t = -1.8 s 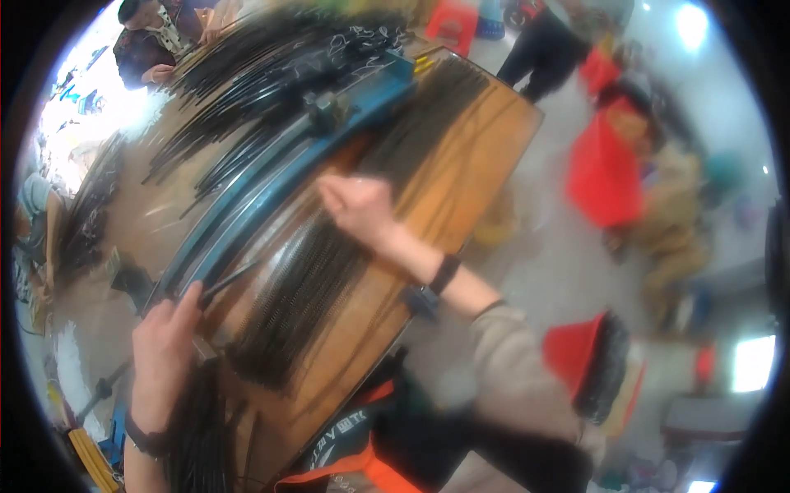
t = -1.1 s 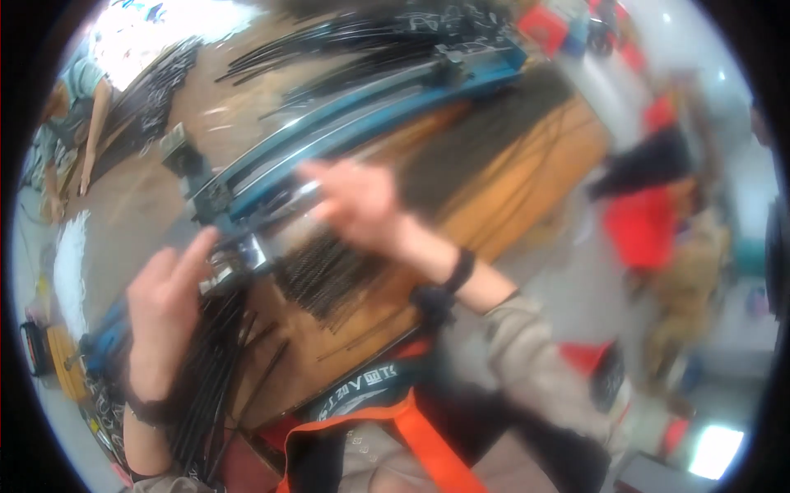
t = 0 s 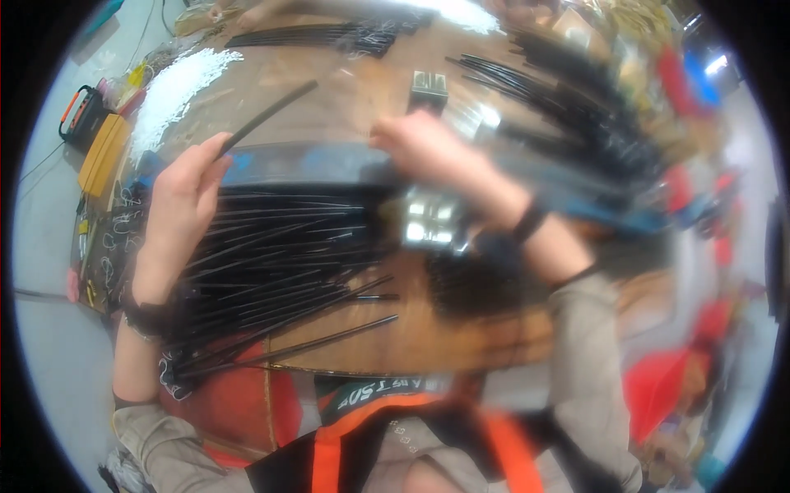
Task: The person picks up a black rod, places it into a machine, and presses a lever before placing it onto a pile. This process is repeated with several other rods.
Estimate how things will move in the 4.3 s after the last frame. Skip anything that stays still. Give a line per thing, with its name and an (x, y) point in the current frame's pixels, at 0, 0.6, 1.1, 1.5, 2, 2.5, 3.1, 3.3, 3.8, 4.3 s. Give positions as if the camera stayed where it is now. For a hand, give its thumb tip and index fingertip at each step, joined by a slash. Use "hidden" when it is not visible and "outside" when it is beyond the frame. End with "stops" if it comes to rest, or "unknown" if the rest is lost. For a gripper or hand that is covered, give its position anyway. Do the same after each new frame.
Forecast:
black rod with handle: (216, 155) (276, 141) (269, 146) (266, 152) (258, 152) (251, 128) hidden hidden hidden hidden
black rod with handle: (302, 345) (302, 345) (302, 345) (302, 345) (302, 345) (302, 345) (280, 349) (276, 346) (292, 345) (403, 180)
metal machine slider with lever: (609, 194) (599, 188) (593, 180) (574, 172) (485, 159) stops
left hand: (220, 162)/(223, 137) (382, 146)/(374, 143) (397, 146)/(385, 148) (393, 151)/(380, 154) (387, 146)/(375, 148) (382, 141)/(381, 133) (365, 321)/(354, 314) (373, 329)/(367, 323) (393, 344)/(394, 330) (459, 217)/(518, 207)
right hand: (384, 144)/(384, 135) (597, 184)/(597, 179) (591, 180)/(592, 174) (567, 192)/(566, 174) (501, 226)/(504, 204) (492, 224)/(495, 206) (443, 321)/(441, 315) (432, 310)/(432, 306) (440, 321)/(436, 309) (520, 265)/(535, 238)

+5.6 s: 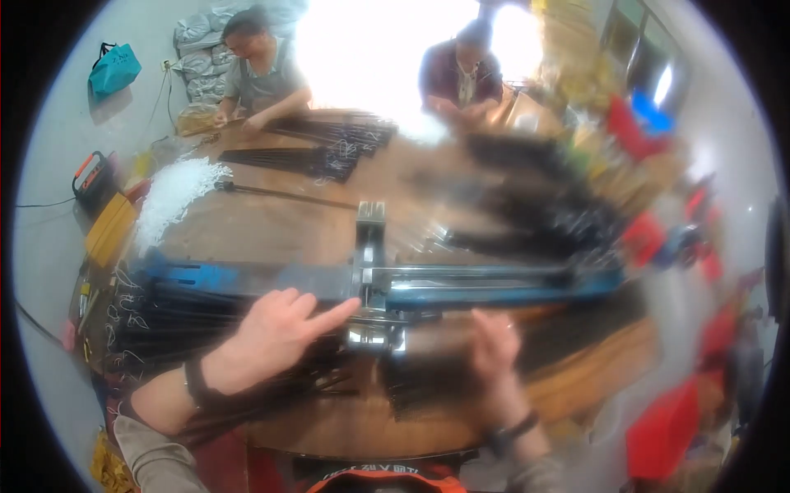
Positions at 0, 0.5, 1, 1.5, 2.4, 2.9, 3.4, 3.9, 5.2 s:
black rod with handle: (259, 308) (219, 226) (195, 279) (216, 272) (245, 268) (253, 260) (254, 271) (266, 233) (266, 233)
black rod with handle: hidden hidden hidden hidden hidden hidden hidden (227, 302) (240, 387)
metal machine slider with lever: (580, 269) (557, 265) (536, 261) (516, 257) (537, 263) (573, 270) stops
left hand: (314, 326)/(353, 306) (221, 241)/(224, 220) (199, 286)/(197, 267) (236, 279)/(243, 265) (351, 269)/(344, 266) (345, 260)/(339, 263) (338, 272)/(336, 272) (281, 281)/(276, 275) (354, 401)/(362, 379)
right hand: (457, 335)/(462, 320) (442, 276)/(439, 268) (347, 252)/(341, 236) (508, 261)/(504, 258) (531, 272)/(530, 261) (456, 324)/(456, 304) (428, 322)/(426, 309) (411, 384)/(408, 367) (410, 392)/(402, 373)

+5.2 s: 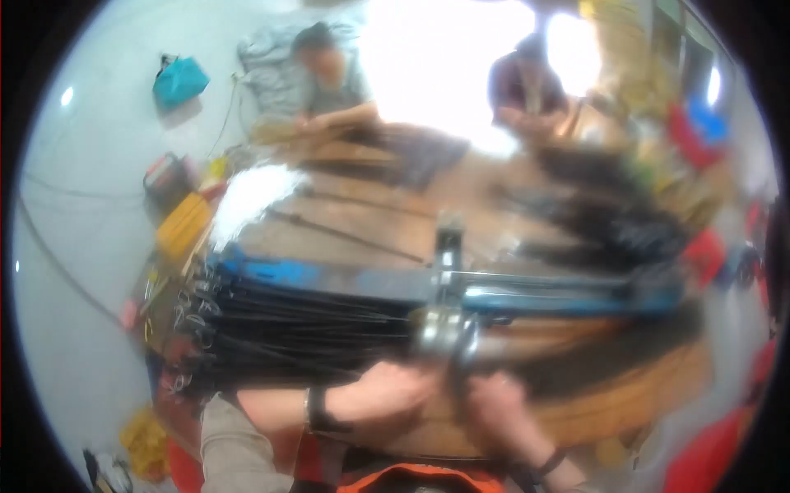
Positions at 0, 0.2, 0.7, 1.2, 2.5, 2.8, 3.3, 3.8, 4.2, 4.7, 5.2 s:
black rod with handle: (315, 370) (334, 367) (438, 287) (454, 299) (297, 230) (289, 257) (334, 264) (347, 264) (343, 263) (340, 269) (374, 228)
metal machine slider with lever: (642, 286) (642, 286) (642, 286) (642, 286) hidden hidden (621, 279) (623, 285) (641, 291) stops
left hand: (424, 397)/(435, 378) (426, 403)/(420, 395) (501, 321)/(528, 307) (528, 330)/(542, 317) (308, 244)/(307, 227) (293, 266)/(293, 250) (407, 269)/(413, 262) (437, 273)/(427, 274) (425, 272)/(419, 274) (425, 277)/(418, 278) (389, 244)/(396, 233)
right hand: (476, 397)/(472, 378) (465, 416)/(459, 388) (591, 340)/(605, 319) (614, 339)/(627, 324) (456, 254)/(453, 250) (436, 264)/(438, 264) (613, 279)/(613, 277) (619, 288)/(620, 282) (535, 330)/(534, 314) (503, 339)/(503, 324) (477, 395)/(481, 380)

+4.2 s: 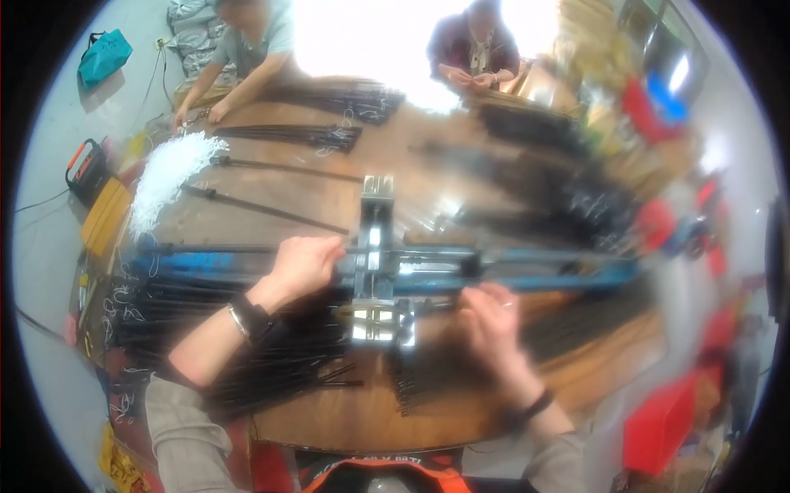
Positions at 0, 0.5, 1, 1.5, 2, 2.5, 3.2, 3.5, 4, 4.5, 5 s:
black rod with handle: (253, 249) (250, 255) (283, 205) (281, 194) stops
black rod with handle: hidden hidden hidden (217, 327) (229, 319) (265, 358) (402, 291) (421, 285) (328, 271) (227, 196) (193, 253)
left hand: (339, 252)/(331, 255) (339, 258)/(331, 261) (297, 224)/(303, 210) (280, 334)/(273, 318) (287, 335)/(283, 330) (362, 381)/(362, 369) (433, 299)/(479, 289) (459, 298)/(489, 282) (409, 304)/(449, 295) (232, 208)/(239, 188) (197, 261)/(197, 243)
right hand: (470, 310)/(467, 293) (435, 319)/(433, 302) (414, 380)/(416, 364) (407, 367)/(406, 360) (400, 371)/(402, 365) (405, 376)/(402, 366) (530, 306)/(545, 288) (551, 299)/(566, 285) (504, 322)/(514, 301) (473, 278)/(472, 268) (353, 239)/(354, 234)

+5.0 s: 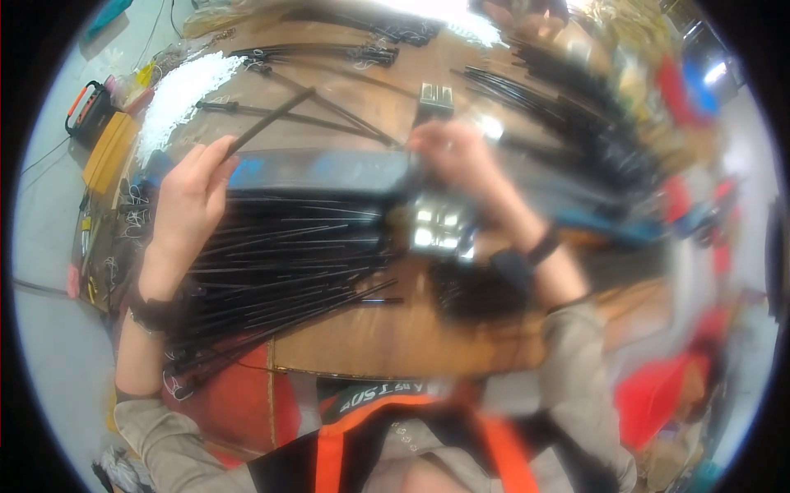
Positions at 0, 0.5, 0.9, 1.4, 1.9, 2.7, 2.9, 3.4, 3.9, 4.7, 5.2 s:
black rod with handle: (225, 153) (238, 144) (243, 158) (263, 161) (275, 160) (278, 153) (261, 158) (276, 152) (291, 151) (272, 150) (304, 144)
metal machine slider with lever: hidden hidden (593, 184) (596, 194) (584, 189) (481, 167) stops
left hand: (229, 162)/(231, 141) (246, 157)/(248, 132) (299, 163)/(316, 142) (402, 162)/(389, 161) (410, 162)/(399, 161) (410, 160)/(400, 161) (412, 161)/(402, 158) (412, 161)/(406, 161) (379, 156)/(374, 154) (419, 160)/(409, 159) (400, 159)/(396, 158)
right hand: (413, 145)/(413, 140) (396, 155)/(394, 151) (581, 184)/(579, 180) (592, 195)/(592, 189) (577, 201)/(575, 186) (524, 233)/(520, 224) (529, 238)/(523, 229) (527, 255)/(525, 247) (509, 232)/(511, 214) (537, 238)/(534, 227) (515, 247)/(515, 237)

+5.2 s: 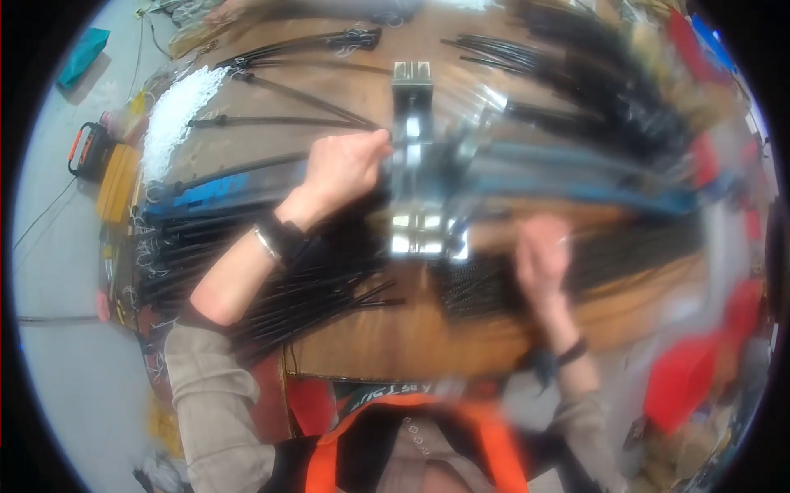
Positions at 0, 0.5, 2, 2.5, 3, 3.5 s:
black rod with handle: (269, 160) (273, 165) (244, 119) hidden hidden hidden
black rod with handle: hidden hidden (274, 321) (299, 312) (451, 189) (370, 165)
left hand: (381, 152)/(377, 151) (378, 152)/(372, 152) (365, 287)/(351, 275) (405, 316)/(384, 316) (462, 196)/(530, 179) (403, 168)/(451, 161)
right hand: (524, 234)/(521, 223) (503, 227)/(503, 210) (450, 277)/(448, 269) (451, 311)/(440, 286) (580, 222)/(600, 199) (502, 180)/(495, 159)

